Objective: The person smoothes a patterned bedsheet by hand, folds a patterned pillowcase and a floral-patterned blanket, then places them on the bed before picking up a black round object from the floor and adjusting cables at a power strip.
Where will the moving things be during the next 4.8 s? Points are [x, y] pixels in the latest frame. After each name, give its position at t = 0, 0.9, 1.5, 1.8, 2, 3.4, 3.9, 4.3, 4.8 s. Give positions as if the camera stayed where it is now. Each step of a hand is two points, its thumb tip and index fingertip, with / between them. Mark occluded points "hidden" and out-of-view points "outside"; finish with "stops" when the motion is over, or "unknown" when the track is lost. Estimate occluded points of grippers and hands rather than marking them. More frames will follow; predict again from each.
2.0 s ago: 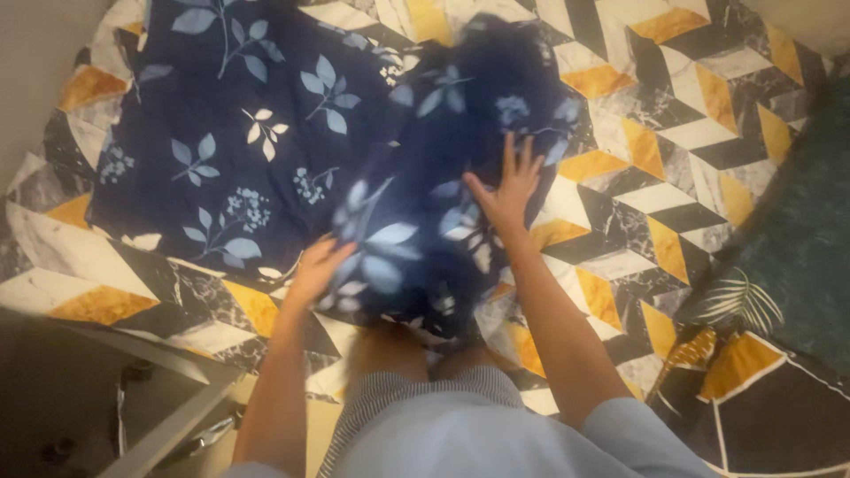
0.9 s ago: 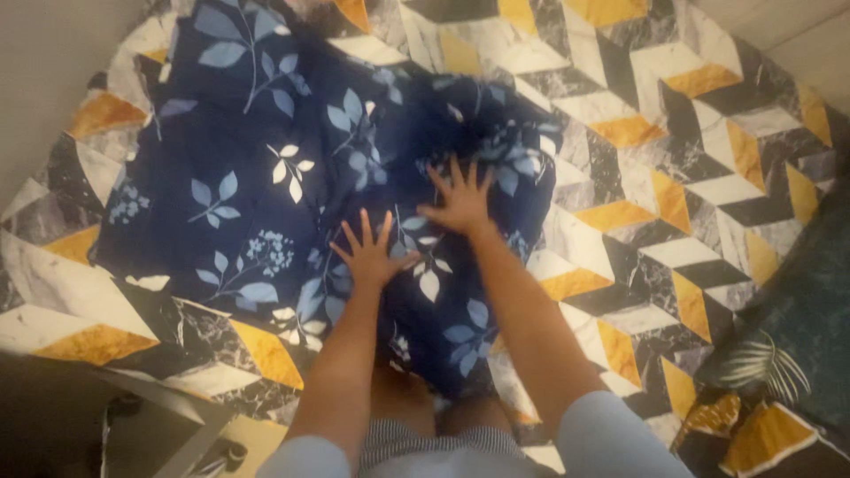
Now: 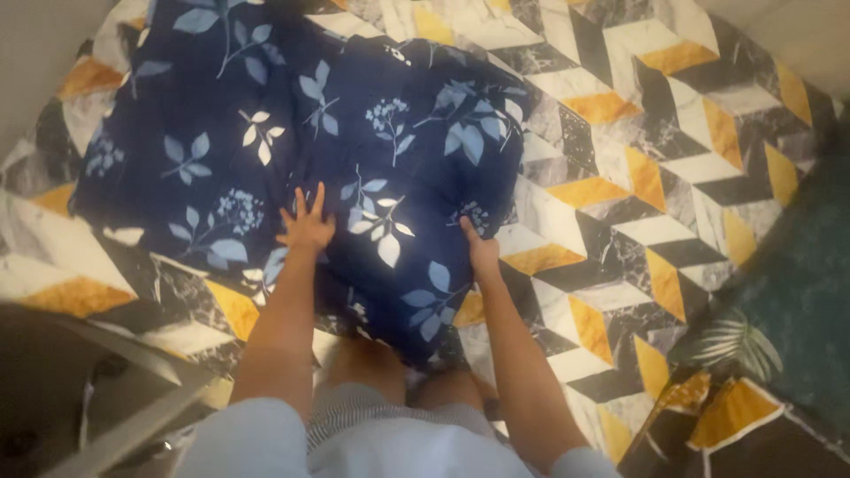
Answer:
navy floral blanket: [312, 166] [417, 225] [366, 178] [371, 190] [369, 204] [368, 216] [380, 210] [645, 215] outside
left hand: [336, 215]/[321, 184] [367, 218]/[377, 219] [343, 240]/[335, 187] [341, 241]/[333, 189] [332, 301]/[332, 234] [300, 199]/[302, 196] [319, 182]/[337, 193] [581, 173]/[586, 184] outside
right hand: [463, 220]/[471, 227] [404, 219]/[434, 225] [324, 168]/[334, 122] [327, 168]/[350, 115] [323, 166]/[355, 114] [442, 248]/[459, 248] [475, 250]/[481, 246] [750, 302]/[776, 300] outside

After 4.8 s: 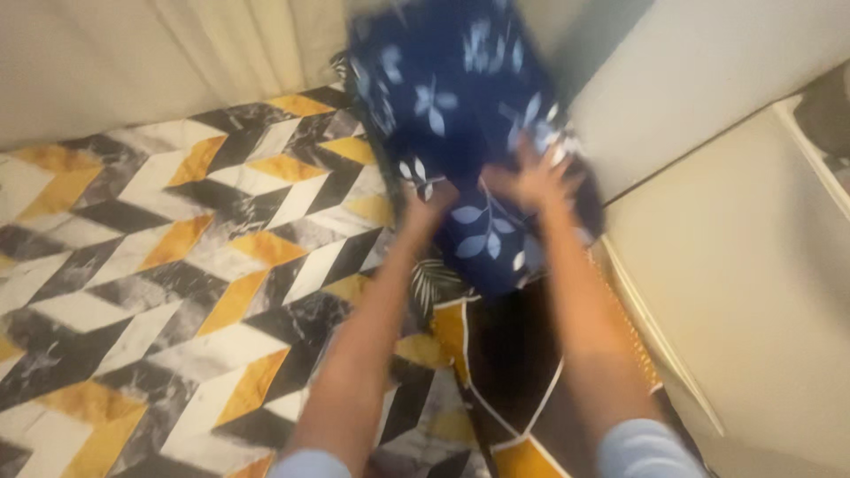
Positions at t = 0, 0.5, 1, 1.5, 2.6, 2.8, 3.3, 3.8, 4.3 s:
navy floral blanket: [471, 133] [472, 146] [488, 160] [491, 165] [436, 262] [436, 262] hidden hidden hidden
left hand: [451, 195]/[407, 177] [482, 243]/[436, 222] [495, 283]/[483, 230] [487, 280]/[500, 242] outside/[251, 452] outside/[182, 469] outside outside outside
right hand: [486, 182]/[526, 136] [471, 190]/[502, 158] [461, 195]/[492, 152] [457, 198]/[486, 154] [305, 338]/[330, 307] [227, 418]/[255, 374] outside/[132, 444] outside/[141, 449] outside

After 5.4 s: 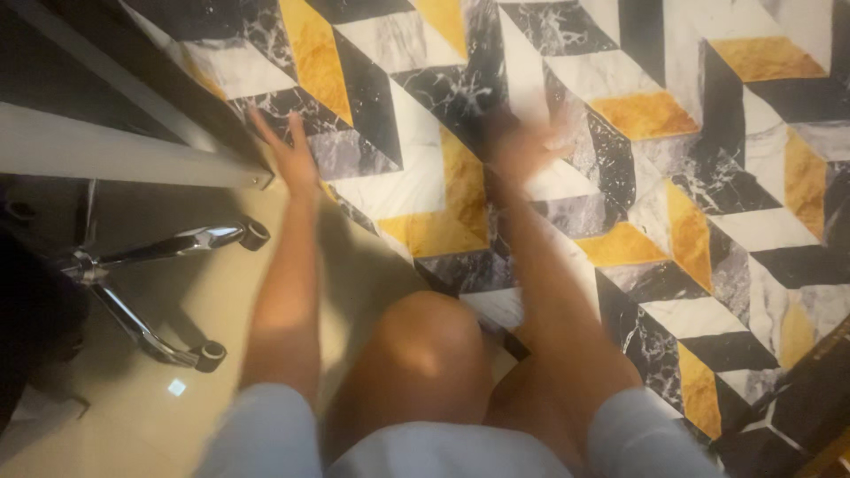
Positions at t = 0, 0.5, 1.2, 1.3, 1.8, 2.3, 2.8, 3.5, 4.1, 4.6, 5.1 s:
left hand: [296, 117]/[251, 106] [291, 171]/[300, 173] [410, 255]/[406, 258] [410, 261]/[409, 261] [344, 213]/[350, 212] [449, 223]/[444, 206] [581, 148]/[571, 104] [654, 267]/[691, 203] [653, 255]/[673, 196] [652, 235]/[641, 224] [733, 209]/[770, 177]
right hand: [488, 118]/[515, 84] [468, 186]/[494, 135] [497, 197]/[503, 194] [501, 194]/[506, 196] [533, 246]/[581, 185] [540, 238]/[615, 204] [722, 265]/[784, 262] [759, 217]/[814, 210] [746, 335]/[796, 344] [750, 331]/[800, 324] [784, 174]/outside

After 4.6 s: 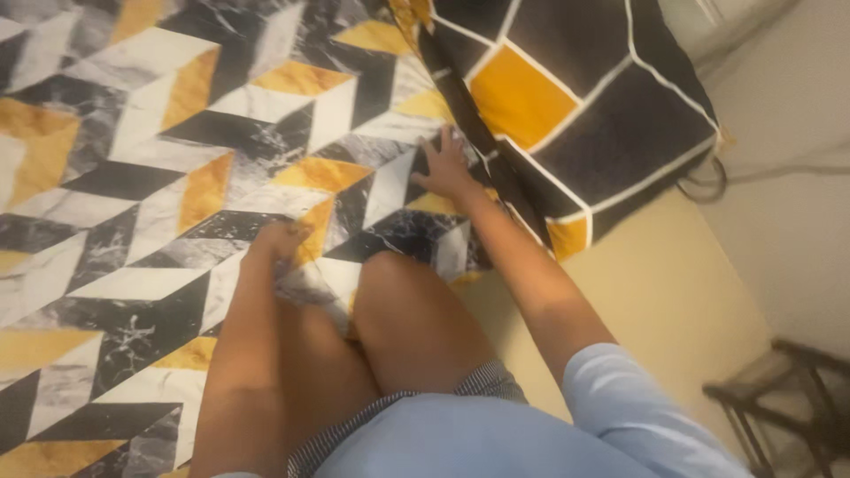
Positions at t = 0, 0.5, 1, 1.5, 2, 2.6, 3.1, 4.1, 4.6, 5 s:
left hand: [312, 229]/[307, 227] [314, 152]/[294, 116] [235, 99]/[191, 72] [257, 107]/[211, 90] [378, 209]/[368, 160] [411, 247]/[417, 200] [413, 224]/[410, 213] [436, 254]/[426, 221] [410, 248]/[403, 233] [384, 334]/[375, 313]
right hand: [414, 180]/[420, 139] [285, 116]/[287, 58] [241, 57]/[252, 9] [380, 68]/[417, 50] [363, 145]/[390, 116] [453, 190]/[468, 182] [502, 192]/[518, 147] [517, 189]/[523, 144] [531, 196]/[534, 156] [560, 220]/[577, 167]

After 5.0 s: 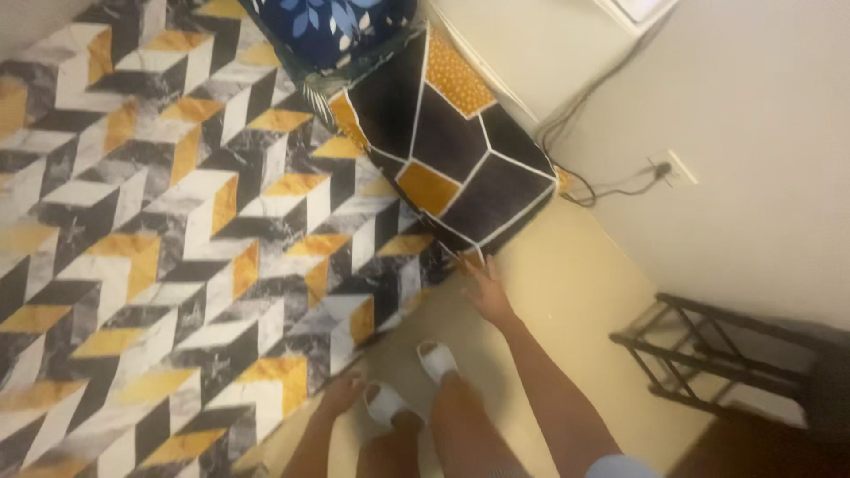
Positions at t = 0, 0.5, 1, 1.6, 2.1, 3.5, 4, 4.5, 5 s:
black and yellow geometric pillow: [445, 146] [445, 146] [472, 178] [471, 182] [478, 177] [490, 181] [505, 172] [489, 178] [485, 190]
left hand: [374, 379]/[368, 366] [434, 281]/[424, 270] [461, 226]/[442, 224] [456, 199]/[422, 207] [452, 187]/[431, 195] [501, 259]/[496, 262] [525, 405]/[498, 414] [508, 241]/[478, 220] [510, 227]/[486, 199]
right hand: [466, 296]/[470, 264] [525, 244]/[530, 201] [521, 197]/[510, 162] [469, 91]/[479, 78] [474, 93]/[476, 90] [506, 171]/[498, 148] [522, 201]/[519, 179] [485, 162]/[485, 124] [502, 132]/[509, 119]

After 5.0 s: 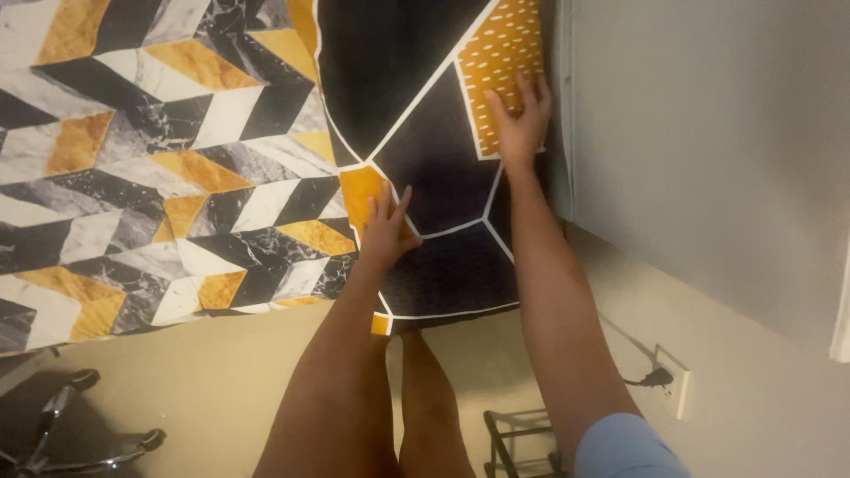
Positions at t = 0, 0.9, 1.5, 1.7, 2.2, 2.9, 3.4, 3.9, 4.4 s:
black and yellow geometric pillow: [436, 159] [431, 167] [428, 141] stops
black power cable: [631, 382] [631, 382] [631, 382] [631, 382] [631, 382] [631, 382] [699, 381] [644, 410] [644, 410]
left hand: [421, 244]/[410, 186] [357, 286]/[350, 281] [418, 346]/[420, 322] [455, 399]/[463, 378] outside [656, 437]/[658, 423] [648, 426]/[649, 413] [641, 451]/[641, 439] outside
right hand: [496, 96]/[522, 78] [501, 257]/[529, 242] [499, 417]/[506, 388] outside/[553, 451] outside [671, 394]/[666, 378] [660, 351]/[640, 353] [647, 405]/[666, 396] outside

